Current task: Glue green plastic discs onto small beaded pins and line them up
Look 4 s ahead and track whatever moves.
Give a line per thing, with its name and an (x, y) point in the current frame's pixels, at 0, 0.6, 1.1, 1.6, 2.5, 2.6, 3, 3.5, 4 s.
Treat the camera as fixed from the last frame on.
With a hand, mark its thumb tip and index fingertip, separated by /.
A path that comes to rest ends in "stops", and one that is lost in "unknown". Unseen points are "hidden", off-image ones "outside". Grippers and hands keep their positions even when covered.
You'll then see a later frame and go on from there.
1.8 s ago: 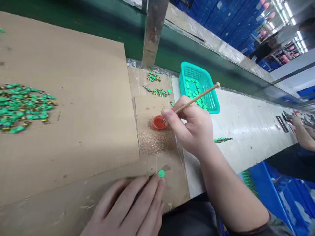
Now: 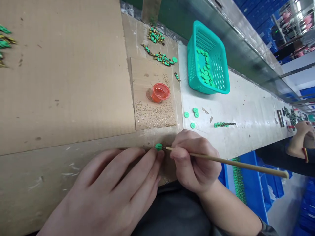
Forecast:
wooden glue applicator stick: (224, 161) (222, 160) (236, 51) (204, 55) (217, 148) (211, 144) (229, 158) (220, 156) (226, 154)
left hand: (147, 188)/(158, 170) (148, 188)/(157, 171) (152, 181)/(160, 162) (154, 179)/(160, 159) (151, 180)/(157, 167) (150, 181)/(157, 168) (149, 186)/(159, 169) stops
right hand: (174, 152)/(179, 166) (171, 150)/(180, 162) (178, 66)/(188, 95) (164, 62)/(180, 90) (177, 135)/(174, 142) (177, 134)/(174, 142) (185, 148)/(184, 166) (173, 149)/(179, 166) (183, 145)/(182, 161)

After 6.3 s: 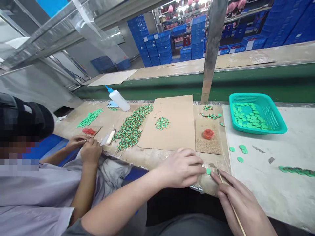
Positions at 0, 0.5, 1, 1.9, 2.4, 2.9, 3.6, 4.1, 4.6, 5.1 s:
wooden glue applicator stick: (231, 205) (253, 205) (275, 218) (246, 181) (247, 160) (251, 168) (262, 175) (240, 154) (227, 148) (248, 161)
left hand: (198, 176)/(206, 174) (149, 113)/(144, 109) (167, 111)/(164, 108) (210, 167)/(204, 165) (209, 164)/(210, 166) (211, 166)/(212, 167) (212, 167)/(213, 168) (212, 166)/(213, 166) (211, 166)/(211, 166) (212, 166)/(210, 166)
right hand: (220, 189)/(211, 181) (239, 196)/(232, 194) (250, 189)/(238, 188) (247, 183)/(231, 158) (240, 169)/(242, 157) (238, 172)/(239, 179) (238, 178)/(237, 183) (218, 163)/(219, 173) (215, 162)/(212, 166) (224, 165)/(229, 179)

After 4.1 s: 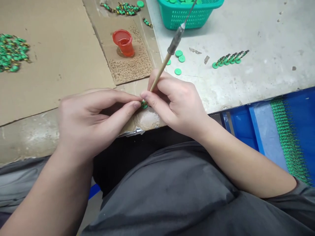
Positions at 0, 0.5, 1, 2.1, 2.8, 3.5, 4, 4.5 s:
wooden glue applicator stick: (167, 58) (148, 56) (177, 62) (176, 69) (154, 76) (209, 86) (202, 108) (254, 104)
green plastic disc: (144, 104) (143, 104) (142, 105) (139, 106) (135, 109) (129, 112) (144, 114) (209, 66)
green and gold beaded pin: (142, 104) hidden hidden hidden hidden (116, 103) (131, 91) (213, 55)
left hand: (138, 102)/(142, 102) (138, 101)/(140, 103) (137, 101)/(138, 104) (132, 102)/(134, 104) (132, 105)/(132, 107) (124, 100)/(115, 103) unknown
right hand: (141, 90)/(149, 107) (137, 92)/(138, 102) (145, 87)/(162, 106) (139, 92)/(143, 106) (130, 100)/(133, 109) (175, 98)/(180, 110) (178, 111)/(175, 122) (239, 103)/(234, 113)

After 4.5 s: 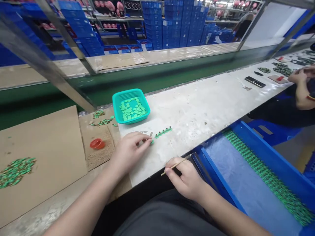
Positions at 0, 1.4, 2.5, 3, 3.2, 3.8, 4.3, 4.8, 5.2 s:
wooden glue applicator stick: (176, 165) (193, 140) (113, 141) (73, 124) (90, 128) (94, 130) (79, 143) (102, 169) (98, 170)
green plastic disc: (152, 143) (172, 135) stops
green and gold beaded pin: (151, 138) (173, 134) stops
green plastic disc: hidden (134, 136) (103, 179) (100, 181) (109, 180) (112, 180) (113, 179) (119, 178) (118, 177)
left hand: (150, 140)/(151, 142) (139, 138)/(134, 137) (100, 182)/(101, 184) (88, 201)/(98, 189) (91, 203)/(105, 192) (97, 203)/(105, 192) (97, 210)/(105, 189) (107, 212)/(110, 191) (105, 211)/(108, 190)
right hand: (166, 168)/(165, 175) (185, 138)/(177, 137) (99, 141)/(109, 149) (56, 137)/(81, 141) (76, 141)/(86, 148) (85, 143)/(92, 149) (74, 155)/(81, 160) (94, 171)/(91, 177) (96, 173)/(90, 181)

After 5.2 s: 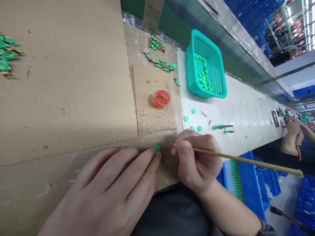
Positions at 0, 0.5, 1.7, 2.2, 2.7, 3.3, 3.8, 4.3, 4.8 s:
wooden glue applicator stick: (232, 158) (220, 161) (205, 67) (206, 68) (203, 121) (221, 164) (216, 161) (220, 162) (215, 155)
right hand: (179, 145)/(181, 157) (167, 151)/(176, 168) (164, 80)/(173, 97) (166, 77)/(174, 96) (162, 123)/(170, 137) (169, 156)/(175, 169) (168, 153)/(175, 168) (170, 153)/(178, 168) (164, 154)/(164, 160)

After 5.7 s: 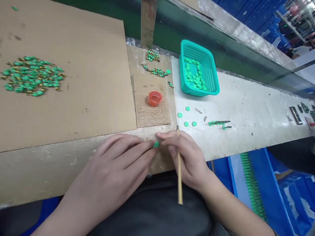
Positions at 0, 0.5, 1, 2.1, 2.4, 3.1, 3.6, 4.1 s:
wooden glue applicator stick: (179, 165) (180, 180) (211, 180) (222, 186) (217, 195) (197, 142) (189, 135) (197, 136)
green and gold beaded pin: hidden hidden hidden (178, 192) (183, 210) (155, 149) (157, 149) (159, 149)
left hand: (147, 158)/(157, 152) (132, 155)/(136, 150) outside (170, 195)/(183, 189) (174, 205)/(192, 218) (159, 150)/(151, 147) (156, 149)/(154, 148) (157, 148)/(158, 147)
right hand: (169, 148)/(157, 146) (172, 168)/(165, 167) (197, 167)/(189, 174) outside/(192, 175) outside/(194, 192) (190, 148)/(181, 142) (183, 150)/(181, 156) (177, 147)/(178, 157)

